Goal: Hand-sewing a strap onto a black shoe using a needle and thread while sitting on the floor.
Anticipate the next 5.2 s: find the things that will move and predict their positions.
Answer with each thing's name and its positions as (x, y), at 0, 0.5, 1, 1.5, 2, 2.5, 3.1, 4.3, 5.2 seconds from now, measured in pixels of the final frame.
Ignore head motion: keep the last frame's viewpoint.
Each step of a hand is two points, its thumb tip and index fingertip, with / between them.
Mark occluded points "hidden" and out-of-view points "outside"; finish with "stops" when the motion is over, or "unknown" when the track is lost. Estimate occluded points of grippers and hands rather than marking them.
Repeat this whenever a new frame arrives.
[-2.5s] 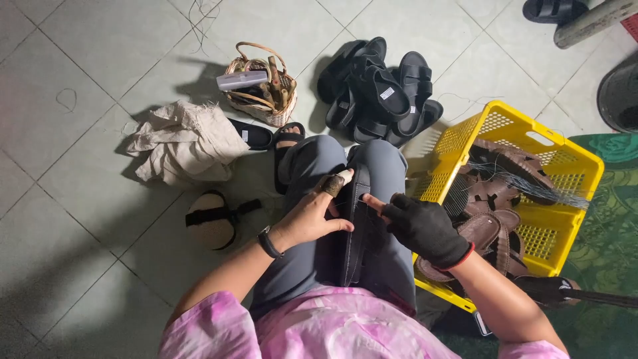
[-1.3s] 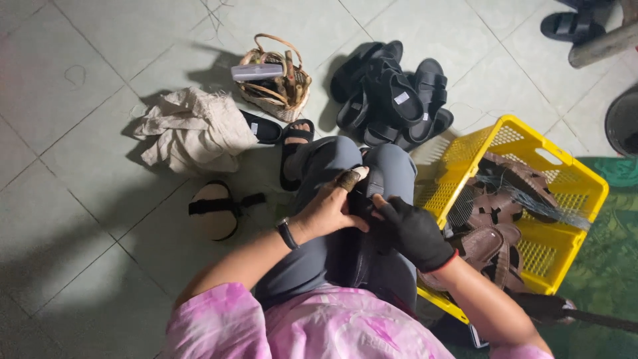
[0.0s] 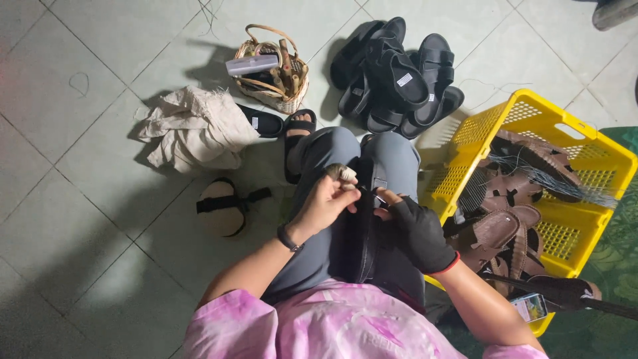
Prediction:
black strap sandal: (362, 224) (369, 227) (373, 225) (376, 223) (372, 219) (372, 220) (372, 220) (371, 221) (363, 224)
sewing awl: (385, 202) (426, 201) (413, 196) (394, 209) (398, 207) (402, 204) (397, 195) (389, 191) (398, 194)
thin sewing thread: (361, 187) (385, 194) hidden hidden hidden (377, 182) hidden hidden hidden
left hand: (359, 192)/(356, 182) (381, 203)/(372, 186) (386, 205)/(373, 210) (377, 214)/(364, 216) (371, 210)/(340, 201) (373, 129)/(390, 150) (370, 179)/(366, 148) (374, 208)/(369, 160) (384, 211)/(371, 167)
right hand: (377, 217)/(381, 185) (433, 224)/(418, 192) (410, 210)/(411, 197) (395, 218)/(393, 211) (415, 198)/(414, 165) (392, 206)/(387, 197) (401, 212)/(391, 181) (408, 215)/(397, 196) (394, 207)/(388, 178)

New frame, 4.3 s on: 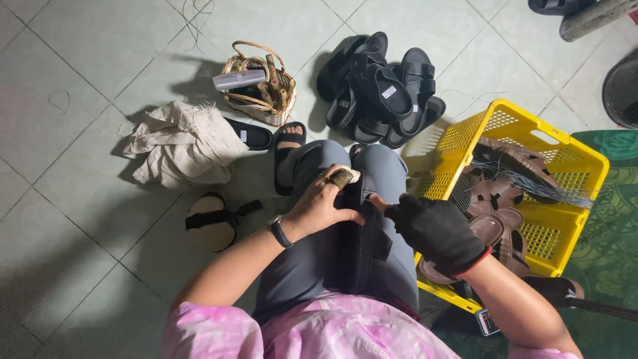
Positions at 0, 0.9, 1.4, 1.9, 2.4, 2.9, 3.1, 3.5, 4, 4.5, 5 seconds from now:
sewing awl: (379, 204) (387, 207) (385, 206) (382, 204) (384, 209) (393, 225) (396, 223) (402, 220) (410, 216) (395, 207) (387, 209)
thin sewing thread: hidden hidden hidden hidden (360, 202) hidden hidden hidden (367, 187) (350, 182) hidden
left hand: (365, 222)/(358, 175) (374, 224)/(361, 181) (372, 225)/(360, 178) (364, 218)/(341, 209) (358, 211)/(354, 189) (378, 215)/(364, 217) (375, 222)/(365, 223) (377, 233)/(350, 195) (360, 149)/(379, 163) (314, 92)/(317, 110) (372, 225)/(364, 176)
right hand: (398, 228)/(387, 210) (384, 220)/(377, 192) (393, 225)/(379, 197) (386, 218)/(382, 203) (389, 219)/(376, 203) (397, 242)/(387, 224) (392, 235)/(388, 219) (455, 187)/(450, 170) (386, 225)/(383, 217) (379, 219)/(383, 203) (392, 225)/(382, 204)

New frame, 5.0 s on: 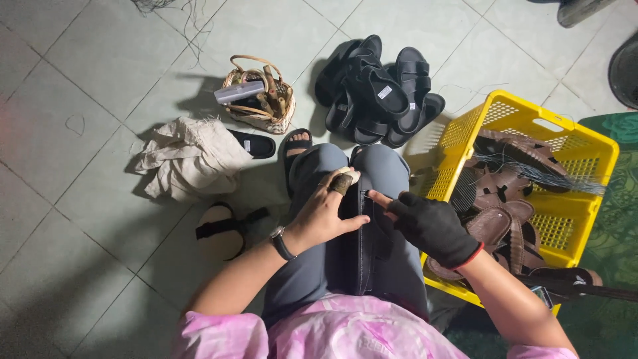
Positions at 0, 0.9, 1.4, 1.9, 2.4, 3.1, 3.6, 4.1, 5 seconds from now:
sewing awl: (383, 203) (382, 201) (375, 202) (378, 200) (383, 205) (393, 219) (385, 211) (389, 207) (395, 198)
left hand: (369, 221)/(359, 173) (366, 218)/(359, 180) (369, 219)/(361, 180) (348, 211)/(358, 211) (359, 202)/(355, 191) (372, 218)/(359, 219) (370, 218)/(353, 221) (369, 222)/(347, 202) (328, 119)/(329, 134)
right hand: (389, 220)/(378, 199) (399, 217)/(380, 197) (381, 216)/(371, 195) (375, 212)/(376, 197) (388, 227)/(387, 209) (398, 225)/(392, 210) (388, 223)/(389, 215) (500, 172)/(488, 159) (392, 210)/(386, 190)

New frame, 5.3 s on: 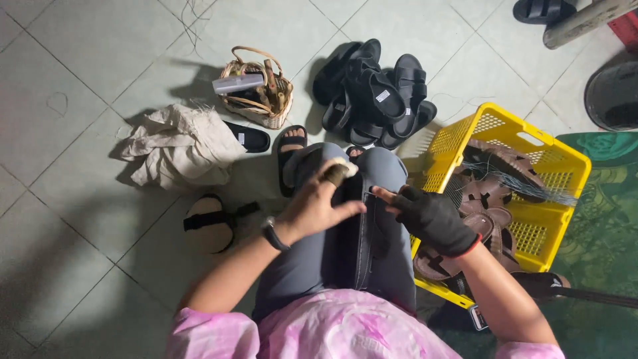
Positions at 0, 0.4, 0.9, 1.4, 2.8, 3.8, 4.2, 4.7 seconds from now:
sewing awl: (385, 198) (386, 205) (387, 204) (387, 203) (387, 198) (391, 207) (393, 211) (385, 198)
left hand: (364, 201)/(354, 167) (373, 229)/(359, 185) (374, 227)/(360, 186) (377, 227)/(361, 187) (359, 205)/(353, 189) (377, 225)/(358, 204) (361, 202)/(358, 210) (348, 83)/(363, 105)
right hand: (389, 213)/(377, 187) (401, 224)/(382, 198) (403, 220)/(386, 199) (406, 229)/(392, 206) (394, 212)/(380, 187) (483, 184)/(485, 173) (384, 209)/(381, 188) (376, 202)/(373, 181)

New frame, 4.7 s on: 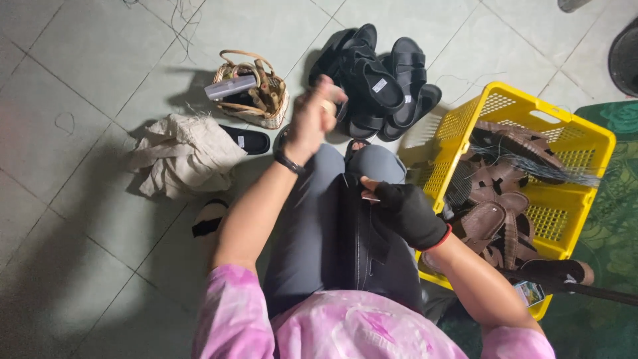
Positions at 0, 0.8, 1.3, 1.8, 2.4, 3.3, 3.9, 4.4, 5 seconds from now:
sewing awl: (378, 199) (378, 207) (378, 207) (373, 204) (375, 204) (404, 216) (399, 204) (383, 213) (392, 217)
left hand: (325, 84)/(345, 104) (364, 227)/(354, 178) (365, 228)/(353, 182) (366, 233)/(351, 186) (336, 207)/(344, 202) (372, 210)/(361, 203) (372, 205)/(362, 204) (364, 208)/(355, 208) (356, 205)/(351, 193)
right hand: (369, 204)/(364, 182) (386, 221)/(371, 200) (397, 225)/(379, 208) (374, 217)/(367, 203) (379, 217)/(367, 196) (413, 247)/(396, 215) (383, 211)/(382, 203) (364, 219)/(363, 210) (374, 222)/(370, 219)

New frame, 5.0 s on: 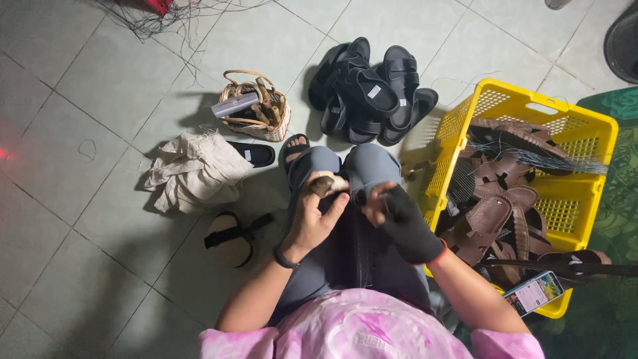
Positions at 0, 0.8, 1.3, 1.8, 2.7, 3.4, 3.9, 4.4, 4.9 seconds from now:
sewing awl: (385, 206) (388, 273) (414, 247) (405, 229) (387, 196) (377, 200) (369, 203) (344, 204) (379, 237)
red thread snips: hidden hidden hidden (411, 290) (372, 196) (374, 194) (361, 187) (371, 210) (380, 231)
thin sewing thread: hidden (368, 237) (371, 225) (369, 210) (365, 178) (344, 186) hidden hidden hidden
left hand: (349, 196)/(344, 185) (302, 189)/(324, 187) (343, 212)/(322, 199) (366, 223)/(362, 194) (364, 186)/(360, 184) (335, 175)/(336, 178) (334, 206)/(329, 205) (332, 211)/(332, 219) (235, 229)/(240, 229)
right hand: (368, 212)/(365, 210) (375, 275)/(367, 274) (391, 247)/(390, 236) (414, 302)/(414, 291) (362, 205)/(366, 184) (369, 200)/(372, 188) (365, 206)/(365, 195) (356, 196)/(360, 188) (369, 246)/(376, 238)

